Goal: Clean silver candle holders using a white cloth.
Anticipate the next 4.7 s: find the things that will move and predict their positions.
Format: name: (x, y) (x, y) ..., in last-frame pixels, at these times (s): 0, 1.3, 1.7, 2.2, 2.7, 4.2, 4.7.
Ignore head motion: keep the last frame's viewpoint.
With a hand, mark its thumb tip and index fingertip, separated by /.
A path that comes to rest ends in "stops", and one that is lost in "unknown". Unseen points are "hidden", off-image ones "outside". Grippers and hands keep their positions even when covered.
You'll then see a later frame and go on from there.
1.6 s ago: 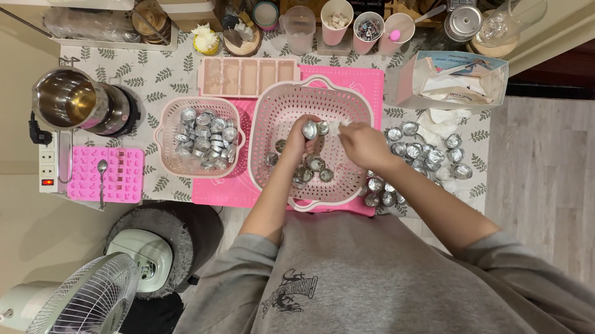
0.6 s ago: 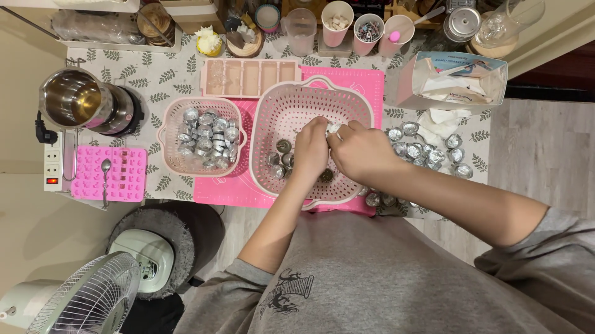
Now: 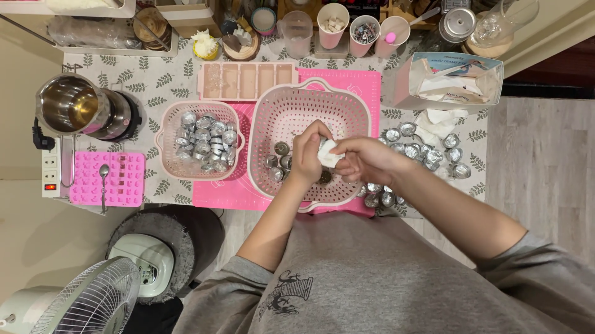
white cloth: (328, 153) (340, 137) (337, 136) (345, 152) (363, 149) (357, 129) (367, 125)
silver candle holder: hidden hidden hidden hidden (327, 143) (339, 158) (350, 142)
left hand: (315, 132)/(327, 142) (321, 120)/(338, 133) (314, 123)/(336, 133) (329, 135)/(342, 138) (326, 150)/(342, 134) (319, 133)/(337, 118) (348, 158)/(340, 121)
right hand: (334, 150)/(342, 157) (355, 155)/(354, 153) (340, 153)/(344, 151) (348, 145)/(352, 155) (367, 143)/(362, 149) (361, 145)/(359, 139) (359, 136)/(353, 128)

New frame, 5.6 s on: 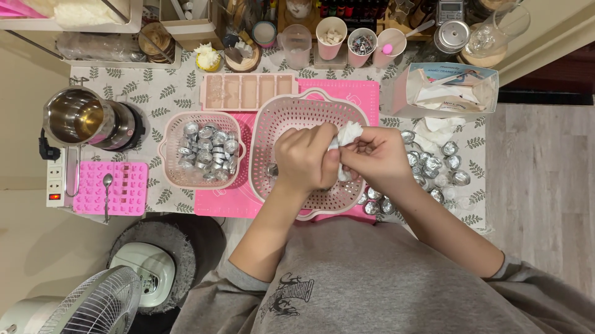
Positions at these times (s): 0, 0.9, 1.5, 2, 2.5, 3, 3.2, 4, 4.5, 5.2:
white cloth: (348, 137) (335, 121) (346, 128) (359, 115) (360, 131) (353, 152) (355, 154) (348, 155) (334, 138) (327, 125)
silver candle holder: (334, 146) (360, 129) (361, 131) (347, 122) (340, 134) (335, 138) (334, 142) (331, 147) (341, 133) (335, 122)
left hand: (336, 144)/(332, 133) (328, 125)/(337, 123) (336, 146)/(336, 128) (342, 141)/(334, 124) (327, 129)/(324, 118) (326, 136)/(325, 125) (326, 141)/(324, 130) (320, 144)/(323, 146) (330, 139)/(322, 144) (326, 127)/(319, 133)
right hand: (342, 151)/(341, 153) (359, 128)/(356, 131) (370, 128)/(376, 134) (357, 131)/(367, 135) (403, 143)/(406, 133) (363, 155)/(374, 124) (379, 144)/(391, 127) (366, 156)/(389, 134) (352, 141)/(358, 141) (338, 131)/(346, 137)

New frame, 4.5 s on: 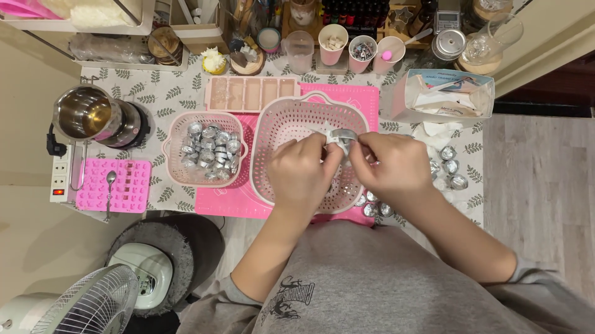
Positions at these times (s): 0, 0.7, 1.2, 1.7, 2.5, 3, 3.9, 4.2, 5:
white cloth: (337, 142) (329, 129) (328, 135) (332, 140) (330, 144) (332, 127) (334, 140) stops
left hand: (332, 142)/(324, 148) (329, 132)/(321, 137) (327, 139)/(320, 145) (328, 145)/(323, 142) (324, 140)/(319, 143) (327, 136)/(324, 134) (327, 144)/(323, 140) (329, 137)/(322, 138) (332, 133)/(325, 130)
right hand: (353, 145)/(360, 145) (340, 136)/(348, 141) (339, 138)/(348, 141) (342, 143)/(351, 146) (339, 145)/(345, 148) (338, 139)/(342, 142) (346, 149)/(352, 145) (336, 138)/(344, 139) (347, 151)/(346, 119)

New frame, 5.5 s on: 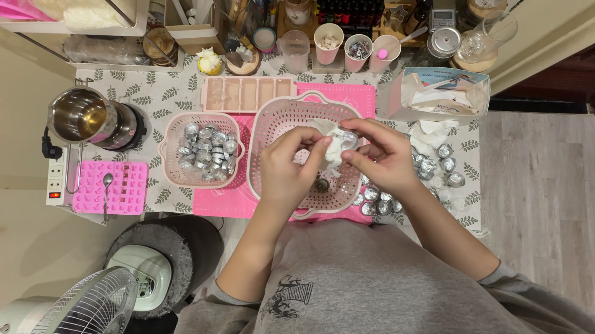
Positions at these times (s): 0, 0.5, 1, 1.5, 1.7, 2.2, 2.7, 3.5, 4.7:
white cloth: (330, 143) (317, 141) (356, 148) (341, 162) (339, 153) (343, 172) (376, 143) (375, 126) (374, 150)
silver candle holder: (346, 140) (363, 139) (361, 150) (359, 163) (366, 162) (365, 161) hidden hidden (383, 170)
left hand: (327, 140)/(320, 140) (287, 125)/(295, 125) (352, 158)/(340, 138) (339, 145)/(337, 146) (328, 145)/(327, 143) (348, 161)/(339, 142) (370, 171)/(389, 160) (370, 156)/(385, 137) (357, 144)/(351, 132)
right hand: (346, 154)/(345, 125) (373, 130)/(373, 123) (371, 144)/(370, 138) (360, 150)/(363, 145) (371, 147)/(374, 143) (365, 147)/(365, 144) (384, 129)/(358, 130) (370, 138)/(364, 123) (377, 151)/(383, 147)

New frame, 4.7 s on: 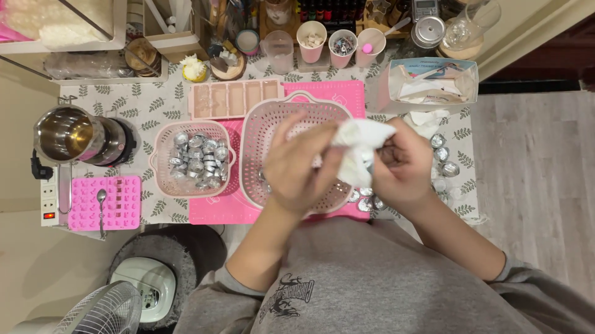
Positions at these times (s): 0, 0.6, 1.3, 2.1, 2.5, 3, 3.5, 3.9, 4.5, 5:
white cloth: (358, 147) (372, 156) (421, 176) (325, 152) (319, 157) (347, 152) (351, 155) (346, 163) (350, 157) (356, 159)
left hand: (341, 142)/(333, 130) (397, 161)/(389, 127) (437, 158)/(448, 139) (314, 144)/(321, 133) (301, 143)/(314, 136) (338, 149)/(345, 145) (352, 173)/(346, 153) (346, 172)/(339, 151) (348, 175)/(340, 150) (343, 166)/(345, 167)
right hand: (364, 147)/(369, 142) (396, 146)/(408, 144) (453, 156)/(462, 145) (415, 152)/(418, 158) (407, 157)/(413, 160) (361, 161)/(357, 162) (355, 163)/(346, 155) (355, 161)/(348, 153) (355, 162)/(352, 159) (355, 156)/(345, 152)

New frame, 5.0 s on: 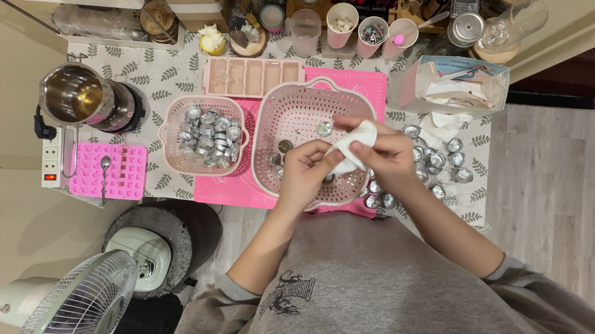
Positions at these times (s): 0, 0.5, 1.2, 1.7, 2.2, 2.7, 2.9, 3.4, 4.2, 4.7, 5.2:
white cloth: (353, 148) (341, 146) (355, 143) (356, 143) (359, 144) (357, 142) (357, 143) (364, 138) (352, 134) (344, 125) (337, 130)
left hand: (339, 154)/(340, 156) (318, 152)/(347, 142) (279, 148)/(279, 145) (325, 145)/(316, 123) (321, 136)/(313, 119) (324, 151)/(327, 145) (324, 149)/(327, 145) (322, 154)/(318, 140) (307, 114)/(334, 132) (313, 115)/(341, 118) (319, 118)/(343, 122)
right hand: (352, 145)/(343, 140) (331, 162)/(334, 140) (356, 138)/(350, 145) (357, 142)/(351, 144) (360, 142)/(353, 145) (359, 140)/(352, 142) (358, 142)/(354, 143) (365, 137)/(358, 136) (351, 142)/(348, 132) (348, 140)/(351, 138) (342, 144)/(349, 144)

